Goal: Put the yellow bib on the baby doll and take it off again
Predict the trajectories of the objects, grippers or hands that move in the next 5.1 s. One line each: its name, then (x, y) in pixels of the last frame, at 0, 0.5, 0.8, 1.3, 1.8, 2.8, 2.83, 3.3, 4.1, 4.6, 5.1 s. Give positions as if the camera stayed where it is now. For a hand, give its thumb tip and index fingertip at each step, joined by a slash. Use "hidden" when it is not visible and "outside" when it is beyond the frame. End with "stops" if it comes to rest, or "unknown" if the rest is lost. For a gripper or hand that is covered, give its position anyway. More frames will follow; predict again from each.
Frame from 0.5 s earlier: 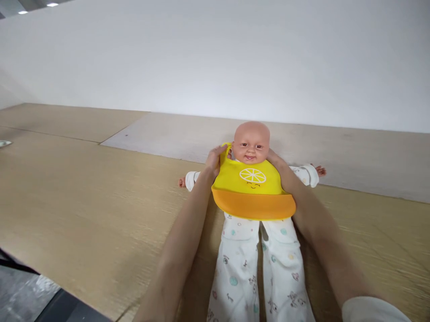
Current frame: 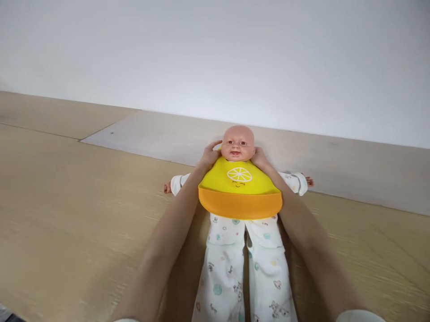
left hand: (224, 153)/(225, 145) (229, 151)/(232, 152) (229, 147)/(231, 149) (222, 138)/(229, 148) (222, 142)/(227, 150) (212, 169)/(212, 168) (212, 171)/(212, 170) (197, 188)/(198, 188) (212, 202)/(209, 211) (208, 200)/(203, 210) (210, 207)/(208, 213)

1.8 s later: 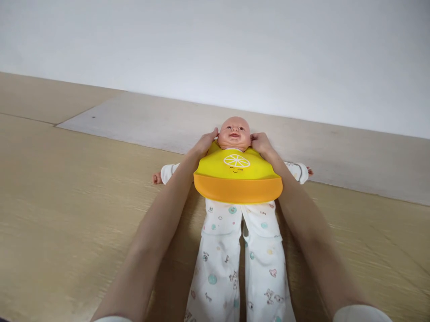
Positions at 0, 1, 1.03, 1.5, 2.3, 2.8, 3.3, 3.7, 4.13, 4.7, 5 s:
left hand: (218, 128)/(224, 137) (207, 157)/(207, 156) (207, 159)/(207, 158) (191, 177)/(192, 178) (207, 192)/(204, 201) (203, 190)/(198, 200) (205, 197)/(203, 203) (204, 197)/(201, 204) (197, 194)/(197, 190) (195, 190)/(200, 180) (187, 201)/(185, 208)
right hand: (249, 145)/(244, 143) (268, 168)/(263, 165) (268, 170)/(264, 165) (288, 184)/(282, 174) (270, 199)/(267, 193) (264, 205)/(260, 197) (264, 204)/(260, 197) (266, 204)/(263, 199) (273, 203)/(273, 196) (271, 200)/(264, 188) (275, 214)/(276, 206)

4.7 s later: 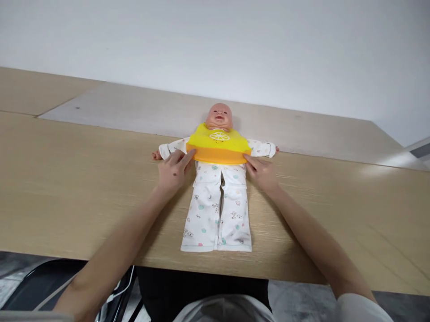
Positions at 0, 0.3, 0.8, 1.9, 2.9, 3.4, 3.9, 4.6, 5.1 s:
left hand: (190, 160)/(193, 153) (185, 165)/(184, 171) (199, 184)/(188, 196) (199, 174)/(187, 188) (198, 173)/(190, 188) (200, 174)/(185, 187) stops
right hand: (246, 162)/(242, 156) (249, 168)/(250, 165) (199, 270)/(190, 258) (199, 262)/(193, 252) (191, 270)/(191, 266) (191, 270)/(188, 265) (193, 255)/(184, 244) (200, 294)/(199, 288) (246, 246)/(245, 240)

